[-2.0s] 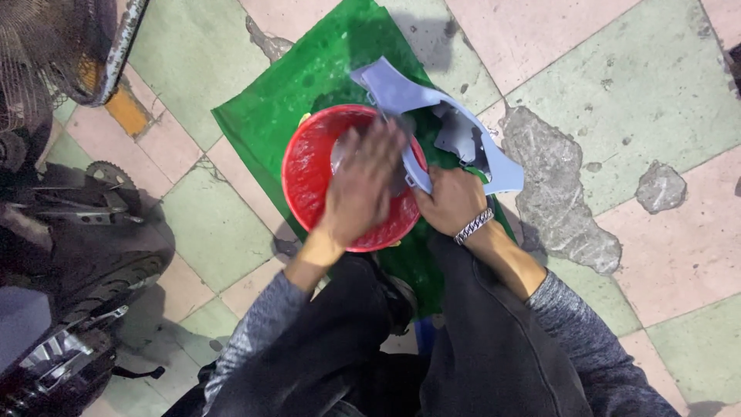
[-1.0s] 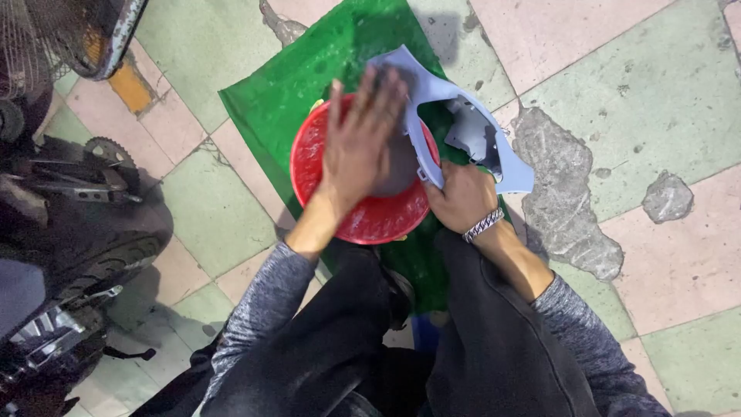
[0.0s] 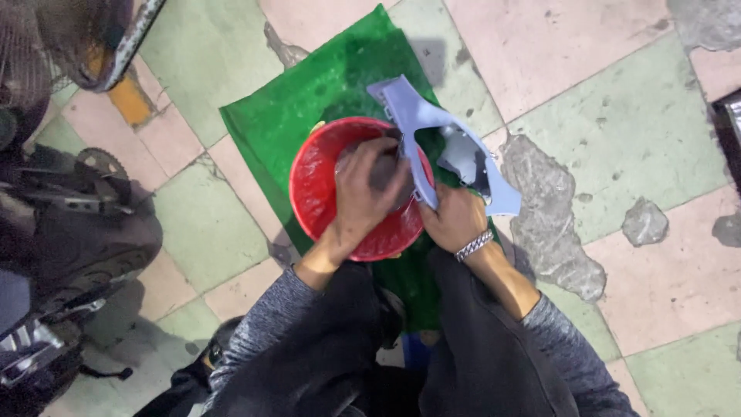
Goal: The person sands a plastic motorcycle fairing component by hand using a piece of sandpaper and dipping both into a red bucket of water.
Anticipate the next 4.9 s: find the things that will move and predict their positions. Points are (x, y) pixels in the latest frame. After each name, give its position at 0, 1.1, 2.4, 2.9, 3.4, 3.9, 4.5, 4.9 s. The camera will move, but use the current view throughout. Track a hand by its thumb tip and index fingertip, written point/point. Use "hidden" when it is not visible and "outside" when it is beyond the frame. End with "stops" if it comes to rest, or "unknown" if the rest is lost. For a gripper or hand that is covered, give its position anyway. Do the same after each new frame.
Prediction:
light blue-grey plastic motorcycle fairing: (446, 144) (442, 141) (383, 209) (352, 211) (336, 205) (343, 201) stops
small dark piece of sandpaper: (387, 162) (371, 156) (221, 195) (271, 222) (272, 221) (275, 234) (268, 210) (262, 208)
left hand: (406, 166)/(394, 139) (373, 166)/(375, 145) (228, 187)/(212, 181) (284, 247)/(291, 221) (267, 238)/(273, 205) (288, 259)/(286, 230) (281, 236)/(267, 205) (286, 245)/(277, 218)
right hand: (422, 204)/(437, 202) (423, 207)/(436, 201) (347, 289)/(367, 250) (327, 258)/(347, 231) (335, 261)/(352, 245) (348, 259)/(365, 234) stops

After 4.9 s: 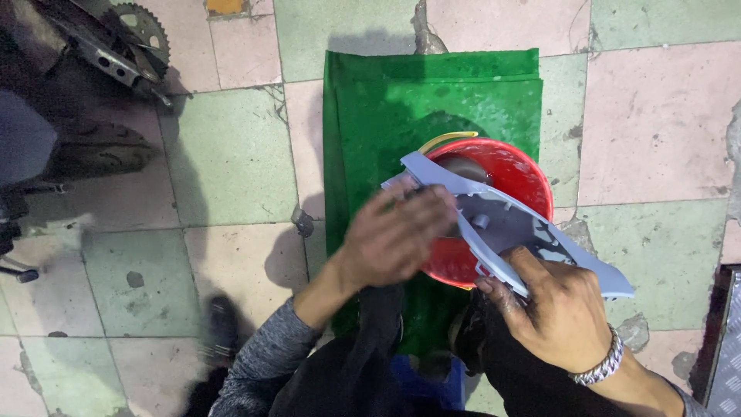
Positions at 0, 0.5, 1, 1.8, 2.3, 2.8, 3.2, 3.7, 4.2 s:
light blue-grey plastic motorcycle fairing: (505, 227) (506, 226) (511, 226) (509, 220) (516, 220) (519, 223) (520, 220) (528, 225) (517, 234)
small dark piece of sandpaper: (431, 197) (444, 215) (430, 182) (442, 201) (418, 164) (400, 143) (417, 154) (444, 182) (460, 218)
left hand: (434, 245)/(454, 218) (453, 262)/(481, 249) (430, 230)/(455, 207) (438, 238)/(466, 203) (435, 217)/(462, 188) (419, 190)/(442, 164) (432, 199)/(456, 173) (445, 230)/(473, 200) (452, 272)/(484, 236)
right hand: (487, 283)/(506, 268) (486, 284)/(508, 267) (488, 284)/(511, 269) (485, 278)/(509, 265) (491, 275)/(519, 265) (493, 269)/(520, 259) (501, 257)/(524, 250) (498, 265)/(525, 264) (484, 274)/(509, 264)

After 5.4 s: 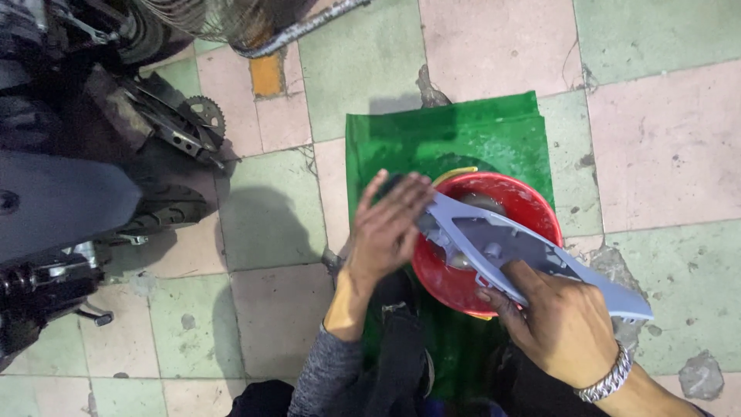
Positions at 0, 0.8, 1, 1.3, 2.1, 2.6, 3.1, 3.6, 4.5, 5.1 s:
light blue-grey plastic motorcycle fairing: (515, 251) (523, 253) (525, 254) (526, 252) (524, 250) (683, 298) outside (704, 291) (632, 265) (518, 249)
small dark piece of sandpaper: (396, 185) (406, 185) (451, 232) (422, 208) (422, 208) (466, 222) (461, 270) (470, 248) (499, 184) (473, 205)
left hand: (413, 220)/(437, 198) (415, 224)/(436, 202) (448, 275)/(478, 257) (434, 244)/(459, 223) (427, 236)/(443, 241) (456, 223)/(486, 210) (452, 264)/(468, 262) (452, 223)/(453, 222) (488, 202)/(518, 181) (454, 235)/(468, 208)
right hand: (487, 295)/(507, 281) (486, 291)/(502, 265) (487, 287)/(509, 276) (486, 286)/(502, 260) (486, 286)/(503, 259) (591, 337)/(623, 308) (723, 395)/outside (661, 376)/(689, 348) (564, 328)/(601, 319) (529, 294)/(542, 297)

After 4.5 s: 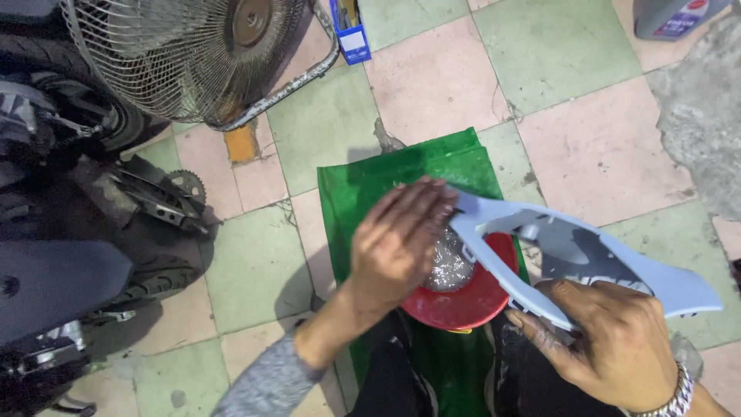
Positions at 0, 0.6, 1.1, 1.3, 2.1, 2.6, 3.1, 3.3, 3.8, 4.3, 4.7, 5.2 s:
light blue-grey plastic motorcycle fairing: (562, 253) (478, 257) (489, 259) (481, 258) (469, 252) (473, 250) (468, 253) stops
small dark piece of sandpaper: (442, 204) (431, 225) (423, 239) (421, 243) (416, 237) (421, 244) (423, 243) (424, 243) (425, 243) (433, 252) (440, 260) hidden
left hand: (438, 219)/(455, 199) (422, 254)/(427, 228) (421, 262)/(434, 244) (427, 286)/(441, 258) (425, 279)/(435, 248) (430, 288)/(452, 260) (409, 252)/(425, 233) (408, 249)/(419, 223) (435, 282)/(448, 253) (420, 264)/(432, 235) (441, 279)/(447, 247) (421, 247)/(431, 226)
right hand: (522, 315)/(551, 302) (493, 294)/(506, 296) (483, 308)/(492, 297) (477, 307)/(486, 292) (470, 293)/(484, 280) (469, 293)/(482, 281) (472, 288)/(481, 280) (472, 285)/(479, 277) (470, 288)/(483, 280) (470, 282)/(481, 271) stops

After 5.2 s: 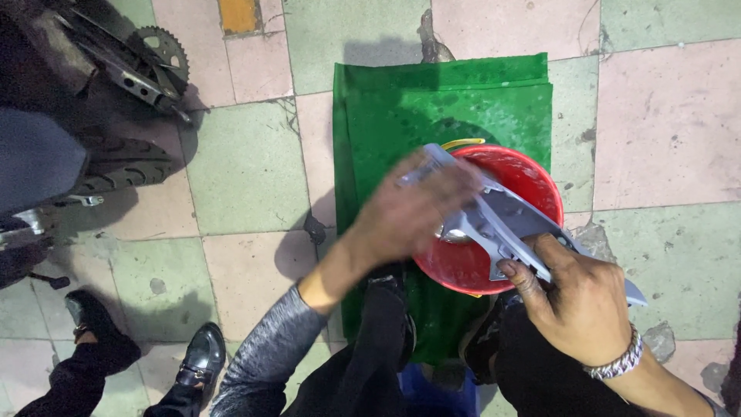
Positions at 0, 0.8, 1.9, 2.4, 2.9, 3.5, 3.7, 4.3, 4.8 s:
left hand: (459, 208)/(485, 190) (444, 220)/(451, 202) (474, 247)/(500, 222) (455, 224)/(480, 197) (446, 198)/(459, 165) (456, 223)/(476, 200) (444, 204)/(468, 172) (471, 270)/(510, 232) (468, 252)/(499, 221)

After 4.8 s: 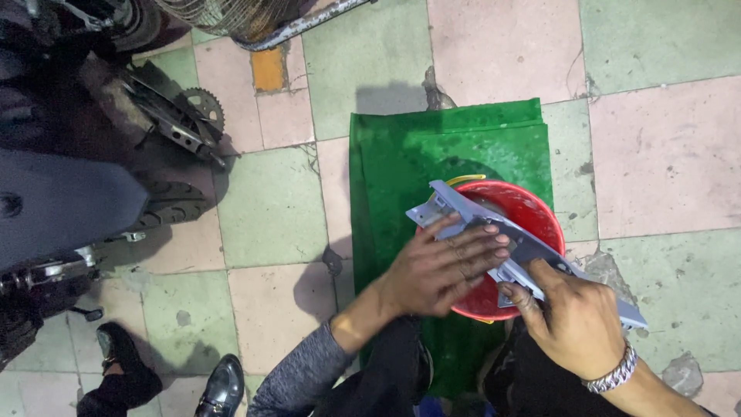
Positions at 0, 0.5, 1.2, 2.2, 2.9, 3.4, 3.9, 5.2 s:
small dark piece of sandpaper: (480, 226) (482, 228) (429, 178) hidden hidden (423, 176) (425, 181) (433, 190)
left hand: (475, 274)/(500, 245) (475, 276)/(501, 250) (444, 223)/(461, 196) (458, 250)/(475, 217) (449, 239)/(469, 208) (435, 216)/(452, 190) (443, 225)/(459, 196) (448, 234)/(464, 208)
right hand: (509, 288)/(526, 272) (508, 288)/(531, 280) (508, 283)/(528, 272) (521, 289)/(521, 274) (520, 290)/(521, 280) (524, 291)/(522, 276) (526, 292)/(523, 276) (520, 286)/(521, 291)

